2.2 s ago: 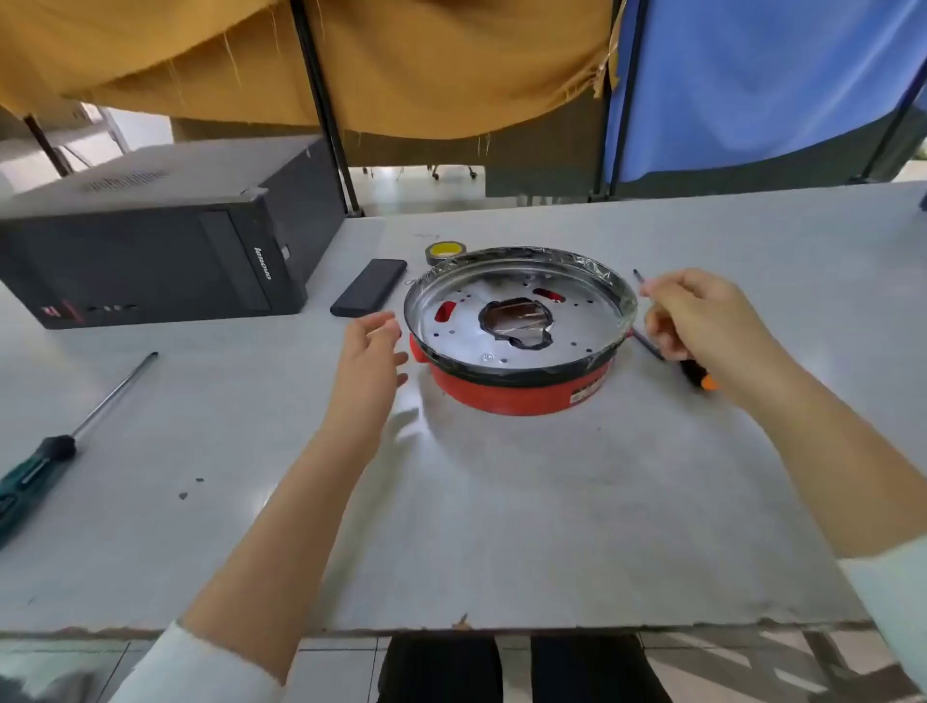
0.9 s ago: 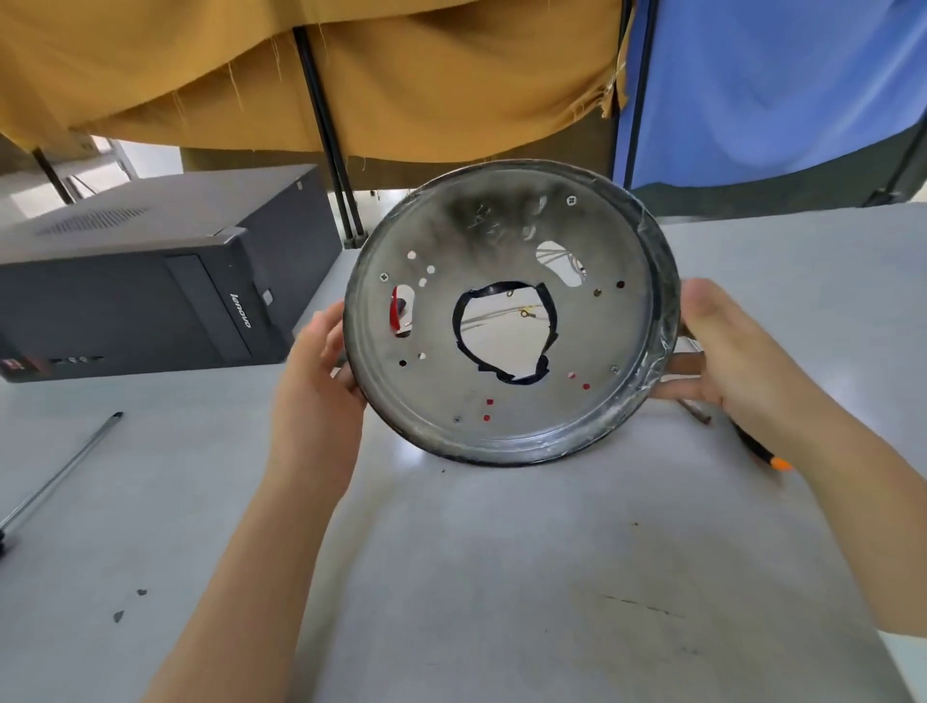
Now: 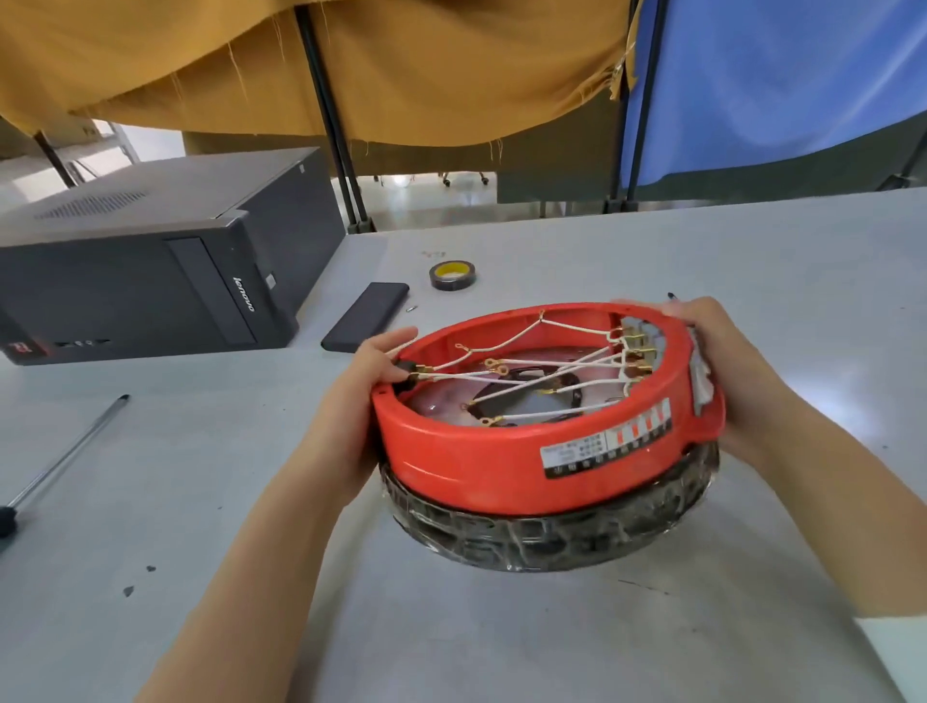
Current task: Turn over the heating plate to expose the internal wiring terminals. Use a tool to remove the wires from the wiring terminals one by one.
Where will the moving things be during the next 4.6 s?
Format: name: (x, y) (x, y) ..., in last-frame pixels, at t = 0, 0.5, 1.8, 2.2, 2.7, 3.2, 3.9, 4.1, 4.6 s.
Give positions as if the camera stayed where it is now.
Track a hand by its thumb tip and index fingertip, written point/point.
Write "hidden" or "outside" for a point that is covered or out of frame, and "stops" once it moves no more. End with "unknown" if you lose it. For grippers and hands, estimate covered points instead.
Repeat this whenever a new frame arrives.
round red and metal heating plate: (547, 432) (535, 463) (544, 494) (552, 504) (560, 512) (558, 513) (563, 521) stops
slim silver precision screwdriver: (691, 391) (691, 391) (691, 391) (634, 356) (539, 299) (552, 308) (548, 310) (543, 321) (520, 321)
left hand: (406, 379)/(435, 342) (443, 350)/(441, 307) (462, 340)/(500, 319) (456, 350)/(493, 326) (476, 349)/(507, 351) (506, 348)/(503, 352) (499, 371)/(497, 329) (490, 368)/(505, 348) (492, 366)/(505, 351)
right hand: (648, 312)/(591, 318) (621, 359)/(585, 339) (647, 355)/(679, 365) (662, 364)/(694, 384) (546, 295)/(532, 296) (549, 279)/(545, 302) (530, 304)/(536, 316) (522, 316)/(528, 330) (497, 322)/(505, 333)

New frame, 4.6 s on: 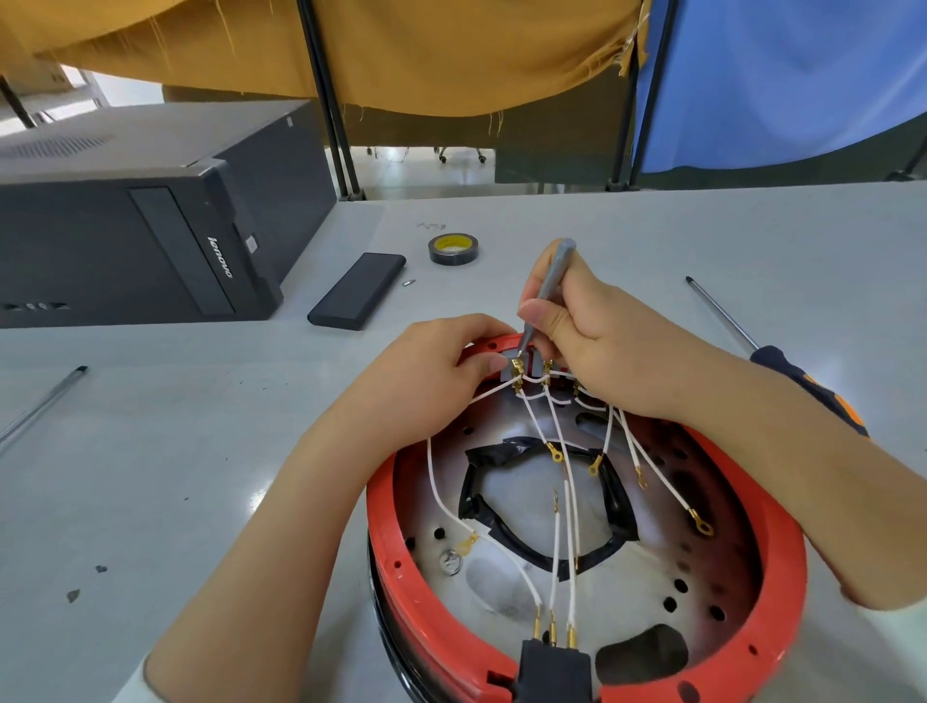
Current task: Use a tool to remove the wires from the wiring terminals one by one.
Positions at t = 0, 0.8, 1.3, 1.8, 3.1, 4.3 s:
right hand: (515, 297)/(525, 309) (521, 295)/(527, 310) (510, 275)/(513, 290) (509, 292)/(511, 312) (513, 274)/(513, 289) (528, 267)/(528, 291)

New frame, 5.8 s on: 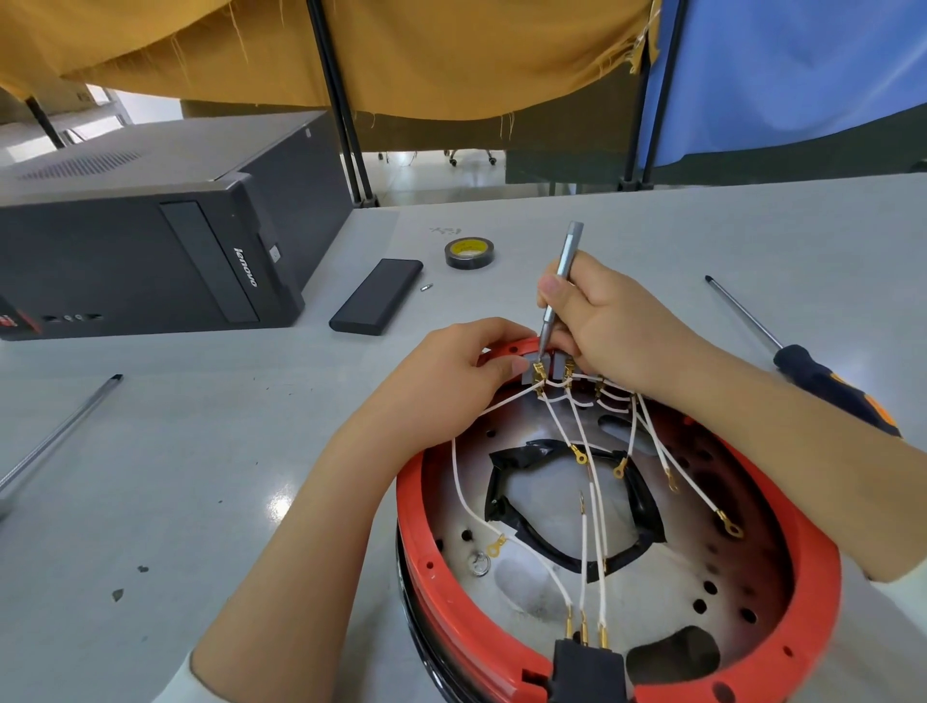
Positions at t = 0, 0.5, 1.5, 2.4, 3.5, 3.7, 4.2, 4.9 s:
right hand: (534, 269)/(536, 298) (526, 272)/(526, 295) (533, 272)/(532, 296) (518, 275)/(518, 293) (529, 278)/(526, 294) (523, 270)/(526, 300) (538, 270)/(537, 292) (541, 269)/(542, 295)

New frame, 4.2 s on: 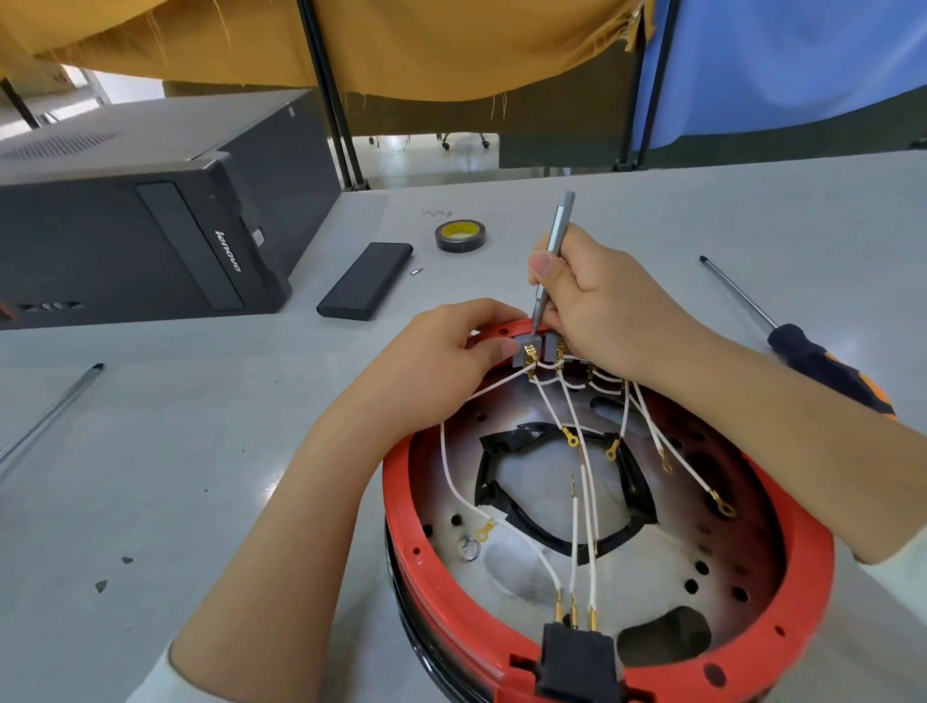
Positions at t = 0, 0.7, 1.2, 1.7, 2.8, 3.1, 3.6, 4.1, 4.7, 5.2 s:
slim silver precision screwdriver: (550, 261) (558, 260) (540, 271) (545, 268) (533, 270) (537, 269) (534, 270) (563, 242) (578, 273) (567, 279)
left hand: (515, 336)/(536, 318) (514, 338)/(534, 318) (514, 338)/(535, 317) (517, 336)/(535, 318) (516, 335)/(537, 319) (516, 337)/(537, 317) (514, 336)/(534, 315) (513, 335)/(534, 319) (514, 309)/(506, 333) (517, 300)/(515, 330)
right hand: (528, 248)/(527, 272) (531, 248)/(532, 274) (515, 251)/(523, 285) (521, 255)/(521, 274) (509, 247)/(514, 283) (513, 247)/(517, 283) (509, 248)/(520, 286) (543, 221)/(542, 254) (534, 255)/(555, 280) (528, 271)/(554, 298)

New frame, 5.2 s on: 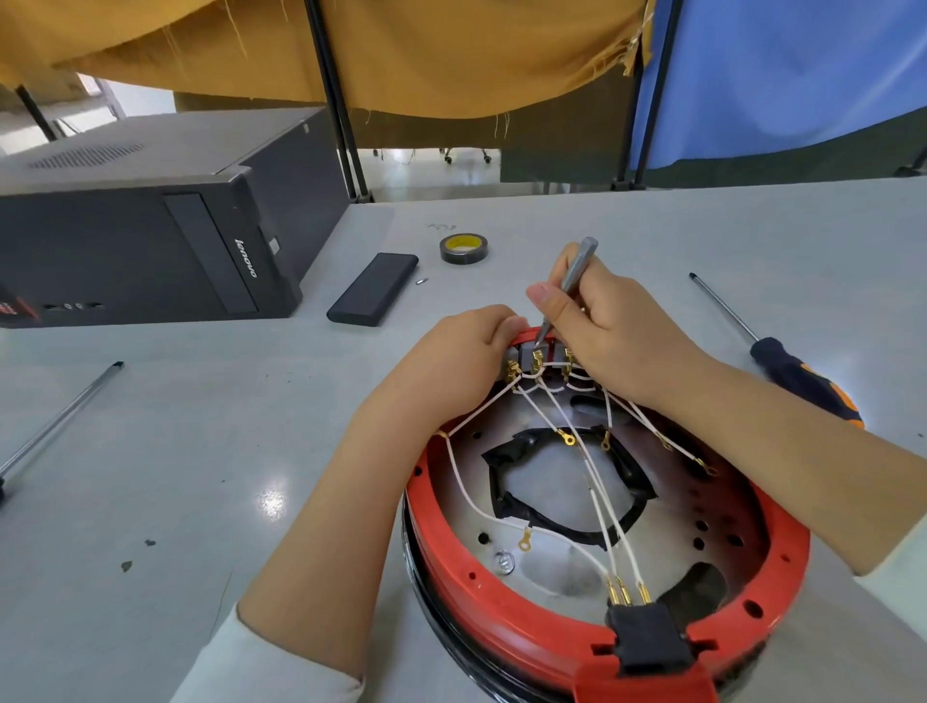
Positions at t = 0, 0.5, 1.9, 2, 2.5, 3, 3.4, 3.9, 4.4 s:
slim silver precision screwdriver: (563, 290) (546, 283) (550, 282) (558, 281) (546, 283) (551, 283) (552, 281) (541, 285) (582, 279)
right hand: (529, 282)/(552, 307) (513, 263)/(533, 290) (519, 259)/(532, 290) (527, 253)/(540, 285) (515, 260)/(530, 294) (518, 260)/(532, 289) (521, 260)/(535, 288) (513, 267)/(528, 296) (550, 259)/(561, 289)

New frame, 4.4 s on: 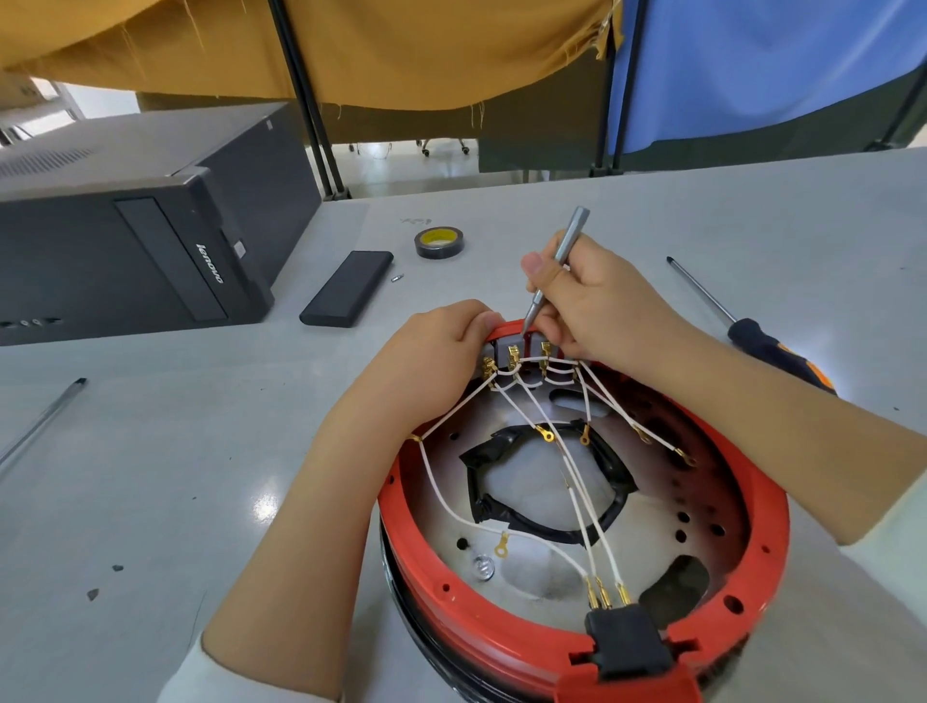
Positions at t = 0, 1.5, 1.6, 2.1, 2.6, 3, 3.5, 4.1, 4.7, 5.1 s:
round red and metal heating plate: (582, 507) (583, 511) (584, 511) (584, 511) (582, 511) (585, 511) (589, 511) (597, 517) (604, 531) (607, 532)
slim silver precision screwdriver: (553, 270) (532, 278) (527, 281) (534, 276) (515, 278) (510, 283) (502, 286) (558, 268) (554, 291) (543, 289)
left hand: (490, 305)/(500, 333) (489, 302)/(497, 328) (489, 303)/(497, 331) (490, 302)/(495, 330) (485, 302)/(494, 334) (485, 302)/(502, 333) (487, 306)/(508, 331) (470, 316)/(495, 329) (534, 315)/(542, 342) (520, 324)/(551, 328)
right hand: (520, 250)/(533, 281) (505, 254)/(516, 295) (502, 257)/(512, 297) (501, 252)/(512, 291) (487, 253)/(496, 286) (479, 261)/(492, 292) (470, 262)/(482, 303) (522, 241)/(534, 286) (519, 271)/(536, 304) (507, 275)/(525, 301)

